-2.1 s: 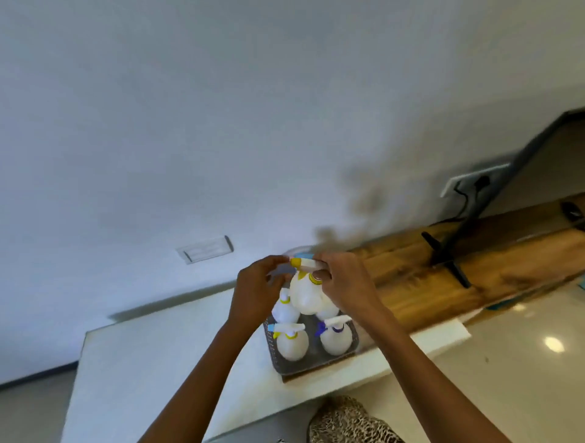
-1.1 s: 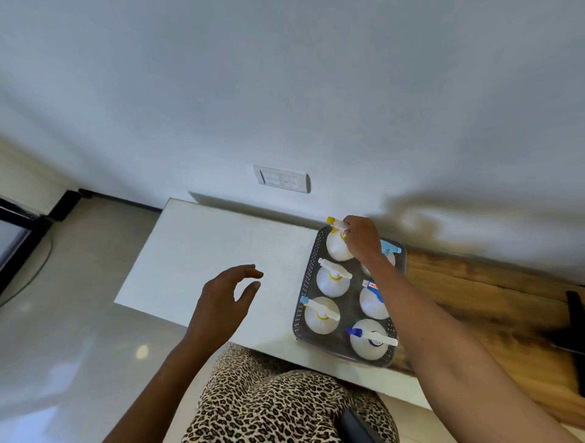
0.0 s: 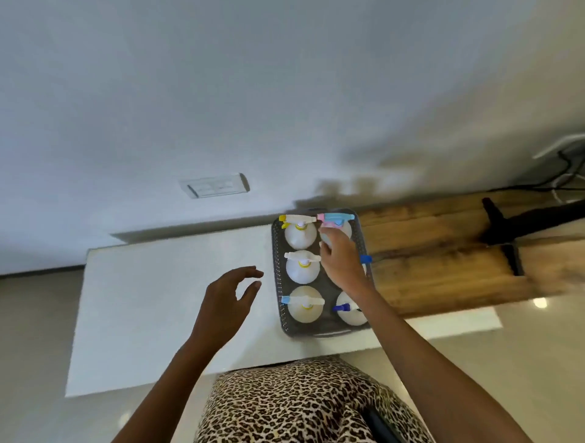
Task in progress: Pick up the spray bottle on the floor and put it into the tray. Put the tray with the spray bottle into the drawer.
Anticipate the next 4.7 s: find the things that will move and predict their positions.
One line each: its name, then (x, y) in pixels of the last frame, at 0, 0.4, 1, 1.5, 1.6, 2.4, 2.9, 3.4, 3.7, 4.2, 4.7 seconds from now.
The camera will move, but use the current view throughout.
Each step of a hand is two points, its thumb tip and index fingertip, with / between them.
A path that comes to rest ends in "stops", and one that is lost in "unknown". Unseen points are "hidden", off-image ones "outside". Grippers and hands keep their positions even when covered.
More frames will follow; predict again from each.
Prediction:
white spray bottle with yellow nozzle: (300, 231) (300, 231) (300, 231) (302, 229) (302, 230) (236, 265) (134, 336) (109, 354) (117, 349) (122, 344) (122, 344)
grey perforated plastic tray: (324, 276) (324, 276) (324, 276) (314, 277) (314, 276) (284, 288) (206, 321) (174, 325) (175, 321) (168, 320) (161, 323)
left hand: (258, 284)/(263, 273) (274, 235)/(276, 229) (317, 195)/(313, 206) (319, 210)/(319, 214) (320, 211)/(319, 214) (234, 242)/(241, 241) (111, 309)/(124, 307) (83, 335)/(89, 334) (83, 327)/(98, 330) (71, 333)/(94, 332) (56, 399)/(92, 389)
right hand: (324, 242)/(320, 229) (355, 299)/(372, 283) (333, 326)/(346, 334) (336, 327)/(342, 324) (335, 327)/(343, 325) (333, 318)/(337, 314) (248, 326)/(254, 316) (217, 313)/(216, 301) (216, 307)/(218, 298) (223, 311)/(228, 302) (214, 376)/(217, 369)

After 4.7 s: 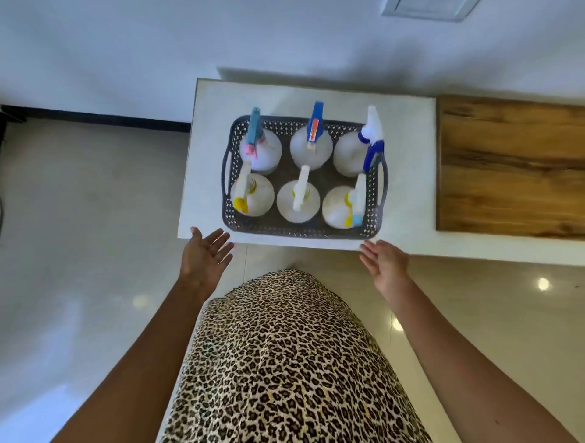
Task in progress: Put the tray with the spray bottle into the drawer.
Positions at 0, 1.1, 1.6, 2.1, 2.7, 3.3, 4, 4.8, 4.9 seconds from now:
white drawer: hidden (296, 225) (294, 227) (294, 244) (298, 255) (302, 258) (302, 275) (300, 311) (299, 310)
left hand: (198, 230)/(226, 233) (249, 242)/(273, 246) (250, 241)/(275, 238) (247, 264)/(274, 261) (290, 299)/(285, 296) (282, 291)/(272, 261) (269, 349)/(269, 313) (269, 414)/(262, 379) (269, 415)/(262, 379)
right hand: (372, 248)/(369, 244) (331, 247)/(307, 244) (336, 247)/(310, 237) (335, 269)/(307, 260) (322, 301)/(300, 298) (307, 282)/(319, 260) (301, 340)/(315, 313) (293, 406)/(311, 373) (292, 408)/(310, 373)

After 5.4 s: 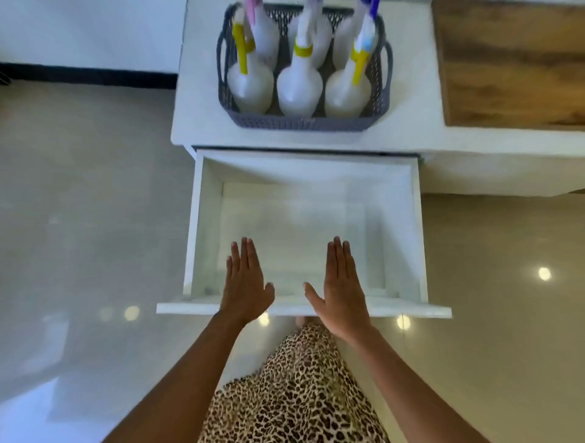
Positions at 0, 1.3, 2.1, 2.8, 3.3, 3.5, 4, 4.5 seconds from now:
white spray bottle with yellow nozzle: (250, 78) (246, 98) (251, 242) (263, 243) (266, 243) stops
grey perforated plastic tray: (303, 78) (304, 81) (315, 226) (307, 227) stops
left hand: (270, 272)/(245, 232) (218, 80)/(221, 75) (220, 216)/(223, 212) (242, 229)/(247, 226) (245, 233)/(248, 227) (244, 232)/(248, 228) (239, 242)/(246, 245) (289, 313)/(280, 288)
right hand: (305, 275)/(332, 235) (386, 80)/(375, 76) (401, 226)/(391, 219) (366, 232)/(364, 229) (365, 231)/(361, 229) (365, 231)/(360, 230) (368, 246)/(368, 233) (321, 314)/(329, 290)

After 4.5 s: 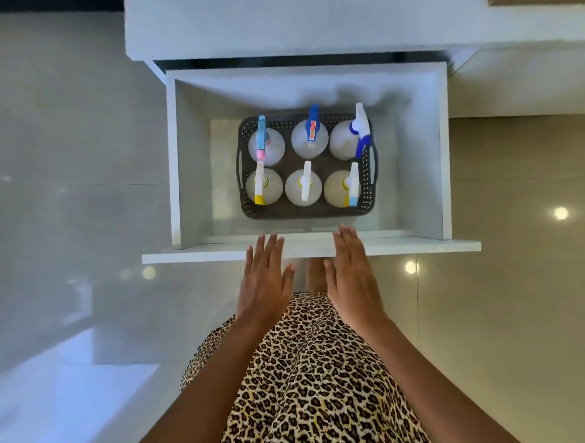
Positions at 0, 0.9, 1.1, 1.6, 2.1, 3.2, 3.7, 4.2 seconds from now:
white spray bottle with yellow nozzle: (263, 185) (263, 171) (262, 154) (260, 107) (263, 91) hidden hidden hidden
grey perforated plastic tray: (306, 167) (306, 151) (305, 136) (304, 112) (304, 103) hidden hidden hidden
white drawer: (309, 169) (308, 155) (307, 138) (307, 121) (306, 107) (305, 102) (304, 99) hidden
left hand: (290, 262)/(279, 234) (285, 271)/(279, 220) (285, 252)/(279, 198) (287, 194)/(277, 136) (291, 149)/(276, 88) (277, 88)/(269, 8) (267, 65)/(269, 24) (264, 55)/(269, 21)
right hand: (328, 261)/(336, 233) (314, 260)/(327, 224) (312, 238)/(326, 202) (314, 178)/(323, 140) (313, 134)/(322, 92) (334, 94)/(333, 8) (342, 57)/(333, 15) (340, 50)/(332, 10)

